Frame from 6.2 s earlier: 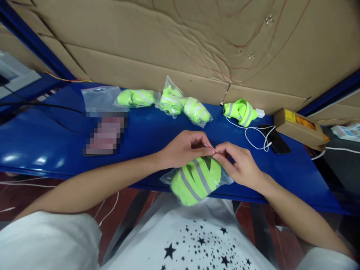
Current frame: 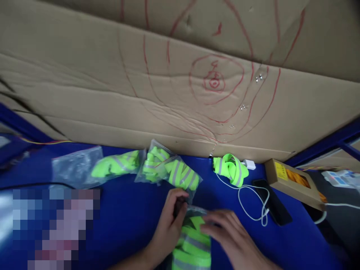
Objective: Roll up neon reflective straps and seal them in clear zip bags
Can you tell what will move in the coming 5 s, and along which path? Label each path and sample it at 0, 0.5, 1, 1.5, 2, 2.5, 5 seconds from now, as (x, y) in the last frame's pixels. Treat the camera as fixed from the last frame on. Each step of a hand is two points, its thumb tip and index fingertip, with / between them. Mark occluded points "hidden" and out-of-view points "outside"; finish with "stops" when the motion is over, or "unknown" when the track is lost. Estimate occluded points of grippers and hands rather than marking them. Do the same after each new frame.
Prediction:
clear zip bag with rolled neon strap: (192, 241) (197, 229) (208, 204) (205, 215) stops
neon reflective strap with black buckle: (231, 169) (226, 165) (248, 180) (229, 203) (229, 219) (245, 228) (192, 203)
left hand: (183, 201)/(186, 197) (206, 267)/(214, 257) (225, 241)/(226, 212) (215, 216)/(214, 201) (217, 226)/(231, 218) (225, 194)/(238, 192) (202, 211)/(217, 150)

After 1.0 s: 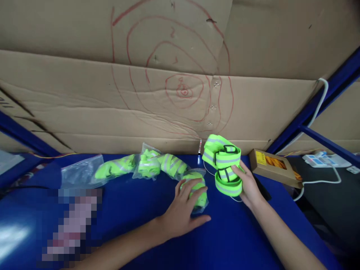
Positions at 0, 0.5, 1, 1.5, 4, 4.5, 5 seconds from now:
clear zip bag with rolled neon strap: (194, 190) (190, 197) (190, 197) (190, 197) (190, 197) (190, 197) hidden
neon reflective strap with black buckle: (224, 164) (210, 185) (202, 189) (196, 179) (173, 181) (173, 182) (176, 182)
left hand: (206, 214)/(207, 191) (196, 194)/(196, 183) (195, 198)/(205, 190) (188, 164)/(199, 162) (172, 176)/(185, 137) (178, 176)/(191, 152) (178, 179)/(195, 164)
right hand: (230, 164)/(228, 156) (216, 186)/(214, 175) (219, 200)/(213, 181) (201, 158)/(200, 128) (203, 147)/(201, 134) (198, 149)/(195, 142) (203, 160)/(198, 148)

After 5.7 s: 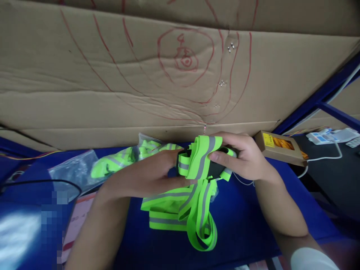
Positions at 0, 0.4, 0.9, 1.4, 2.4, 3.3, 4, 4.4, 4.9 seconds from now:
neon reflective strap with black buckle: (196, 184) (195, 184) (181, 186) (177, 187) (186, 181) (192, 169) (190, 220) (194, 218) (198, 220)
left hand: (195, 180)/(198, 176) (195, 180)/(199, 176) (195, 183)/(195, 181) (187, 186)/(185, 182) (199, 157)/(198, 141) (195, 137)/(191, 135) (202, 202)/(195, 167) (197, 192)/(196, 178) (202, 204)/(208, 186)
right hand: (207, 158)/(199, 151) (205, 155)/(200, 151) (203, 154)/(195, 150) (205, 153)/(197, 146) (189, 136)/(186, 144) (202, 157)/(191, 136) (207, 185)/(209, 174) (213, 170)/(206, 167) (212, 197)/(205, 180)

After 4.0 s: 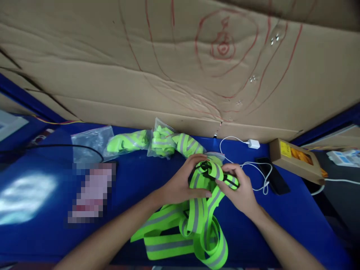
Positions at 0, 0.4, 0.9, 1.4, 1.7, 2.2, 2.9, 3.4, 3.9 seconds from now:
neon reflective strap with black buckle: (197, 210) (201, 209) (204, 211) (203, 208) (202, 205) (215, 190) (212, 198) (205, 192) (224, 200)
left hand: (212, 195)/(209, 159) (206, 185)/(207, 171) (210, 197)/(219, 181) (197, 176)/(210, 171) (200, 178)/(210, 170) (216, 127)/(233, 115) (225, 148)/(242, 132) (229, 142)/(233, 125) unknown
right hand: (217, 181)/(221, 170) (225, 167)/(217, 164) (220, 194)/(215, 175) (233, 183)/(225, 175) (221, 196)/(222, 168) (256, 152)/(257, 118) (234, 144)/(229, 125) (240, 141)/(236, 127) outside/(307, 107)

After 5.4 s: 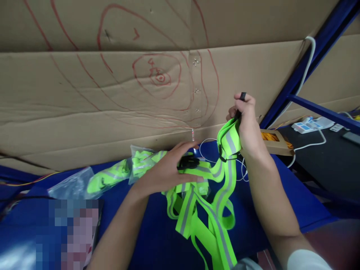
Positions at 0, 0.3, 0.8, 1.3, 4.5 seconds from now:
neon reflective strap with black buckle: (208, 187) (206, 185) (197, 180) (188, 196) (210, 228)
left hand: (203, 182)/(202, 145) (192, 196)/(202, 155) (150, 163)/(153, 146) (187, 155)/(186, 145) (166, 155)/(179, 145)
right hand: (235, 96)/(234, 99) (212, 116)/(227, 108) (252, 104)/(250, 102) (181, 149)/(178, 141) (228, 173)/(225, 176)

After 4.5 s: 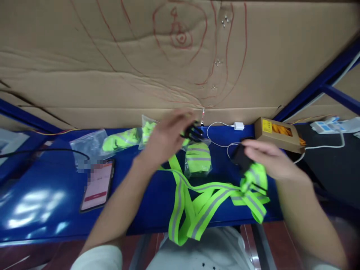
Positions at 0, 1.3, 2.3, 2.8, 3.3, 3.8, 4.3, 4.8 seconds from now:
neon reflective strap with black buckle: (209, 194) (201, 182) (192, 158) (195, 161) (200, 158) (199, 159) (199, 171) (204, 172)
left hand: (177, 126)/(191, 117) (177, 136)/(198, 107) (170, 132)/(182, 96) (153, 170)/(191, 142) (200, 162)/(206, 146) (209, 169)/(215, 135) (212, 154)/(218, 150) (211, 157)/(217, 153)
right hand: (235, 151)/(230, 156) (200, 124)/(205, 134) (212, 127)/(195, 130) (216, 139)/(205, 148) (235, 139)/(222, 139) (218, 126)/(202, 124) (213, 137)/(209, 106) (221, 131)/(205, 132)

